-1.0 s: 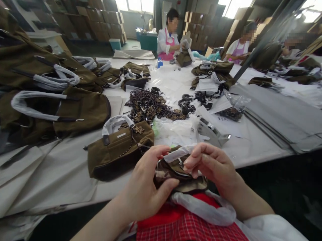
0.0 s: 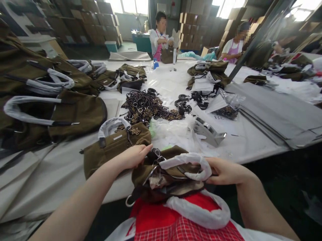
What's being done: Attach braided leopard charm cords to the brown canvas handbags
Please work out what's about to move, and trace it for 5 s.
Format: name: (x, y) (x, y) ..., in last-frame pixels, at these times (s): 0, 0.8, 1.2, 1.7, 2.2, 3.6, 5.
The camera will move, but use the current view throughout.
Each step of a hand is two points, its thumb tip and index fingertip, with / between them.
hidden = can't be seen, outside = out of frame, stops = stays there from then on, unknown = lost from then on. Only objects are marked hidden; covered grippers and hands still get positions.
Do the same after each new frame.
brown canvas handbag with wrapped handles: (170, 167) (162, 170) (155, 167) (147, 158) (137, 163) (127, 172) (129, 173)
braided cord with leopard charm: hidden hidden hidden hidden hidden (161, 128) (160, 155)
left hand: (154, 144)/(149, 155) (136, 170)/(149, 136) (155, 184)/(165, 166) (122, 168)/(134, 147) (111, 149)/(111, 154) (160, 157)/(155, 136) (159, 158)/(156, 151)

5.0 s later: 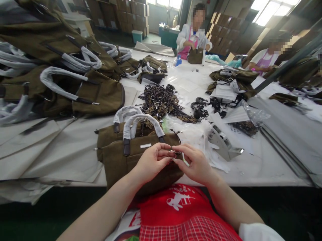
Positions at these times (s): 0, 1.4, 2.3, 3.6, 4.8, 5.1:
brown canvas handbag with wrapped handles: (141, 166) (141, 166) (141, 166) (139, 166) (144, 160) (143, 168)
braided cord with leopard charm: (175, 155) (182, 162) (188, 165) (179, 162) (174, 157) (171, 153)
left hand: (174, 159)/(171, 150) (175, 152)/(179, 160) (188, 160)/(186, 154) (163, 128)/(157, 134) (170, 141)/(166, 145) (169, 138)/(164, 142)
right hand: (177, 160)/(172, 152) (182, 151)/(182, 158) (183, 150)/(180, 156) (179, 146)/(177, 151) (171, 143)/(170, 146) (174, 145)/(173, 141)

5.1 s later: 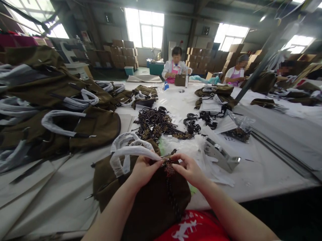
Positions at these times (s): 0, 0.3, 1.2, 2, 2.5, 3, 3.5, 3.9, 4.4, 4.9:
braided cord with leopard charm: (170, 175) (167, 176) (173, 181) (171, 183) (170, 184) (175, 181) (171, 178) (175, 179) (173, 181) (171, 183)
left hand: (165, 160)/(161, 165) (165, 162)/(162, 167) (163, 164)/(165, 167) (154, 150)/(151, 155) (161, 165)/(162, 164) (162, 168)/(166, 169) (164, 163)/(165, 163) (162, 157)/(161, 160) (162, 157)/(160, 161) (160, 155)/(158, 158)
right hand: (171, 166)/(170, 162) (168, 161)/(167, 162) (170, 165)/(170, 172) (163, 170)/(165, 176) (160, 171)/(160, 177) (167, 168)/(166, 174) (168, 163)/(168, 171) (171, 165)/(171, 170) (166, 168)/(165, 172) unknown

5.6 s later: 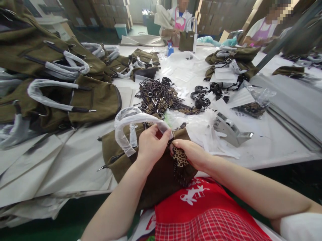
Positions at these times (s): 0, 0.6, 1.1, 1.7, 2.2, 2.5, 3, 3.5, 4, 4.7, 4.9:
braided cord with leopard charm: (180, 160) (180, 161) (198, 143) (189, 160) (175, 148) (176, 142) (184, 136) (181, 133) (170, 142) (167, 148) (167, 151)
left hand: (170, 130)/(168, 133) (173, 135)/(171, 139) (161, 141)/(161, 142) (179, 145)/(176, 148) (179, 138)/(172, 143) (176, 130)/(169, 136) (178, 140)/(172, 146) (177, 137)/(175, 146) (170, 131)/(171, 132) (154, 127)/(157, 130) (156, 128)/(152, 136)
right hand: (173, 146)/(173, 153) (168, 149)/(168, 151) (194, 126)/(190, 134) (179, 153)/(181, 148) (187, 138)/(182, 137) (182, 142)/(185, 144) (181, 122)/(196, 129) (180, 115)/(183, 130) (175, 127)/(181, 134) (172, 131)/(176, 138) (169, 137)/(172, 143)

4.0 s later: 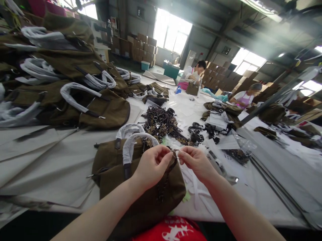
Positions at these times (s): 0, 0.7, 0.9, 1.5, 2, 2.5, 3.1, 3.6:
brown canvas handbag with wrapped handles: (141, 191) (141, 191) (144, 193) (145, 185) (145, 187) (146, 186) (148, 187) (144, 190)
braided cord with leopard charm: (170, 164) (166, 169) (164, 173) (166, 177) (166, 172) (161, 178) (176, 160) (167, 168)
left hand: (173, 154)/(172, 156) (159, 148)/(159, 151) (158, 149)/(151, 156) (167, 151)/(165, 147) (166, 148)/(160, 152) (168, 151)/(164, 153) (168, 150)/(163, 155) (170, 154)/(164, 157)
right hand: (177, 152)/(179, 160) (174, 155)/(175, 162) (169, 160)/(170, 166) (163, 161)/(165, 163) (163, 157)/(165, 160) (161, 170)/(164, 175) (181, 158)/(181, 163) (166, 169)/(164, 169)

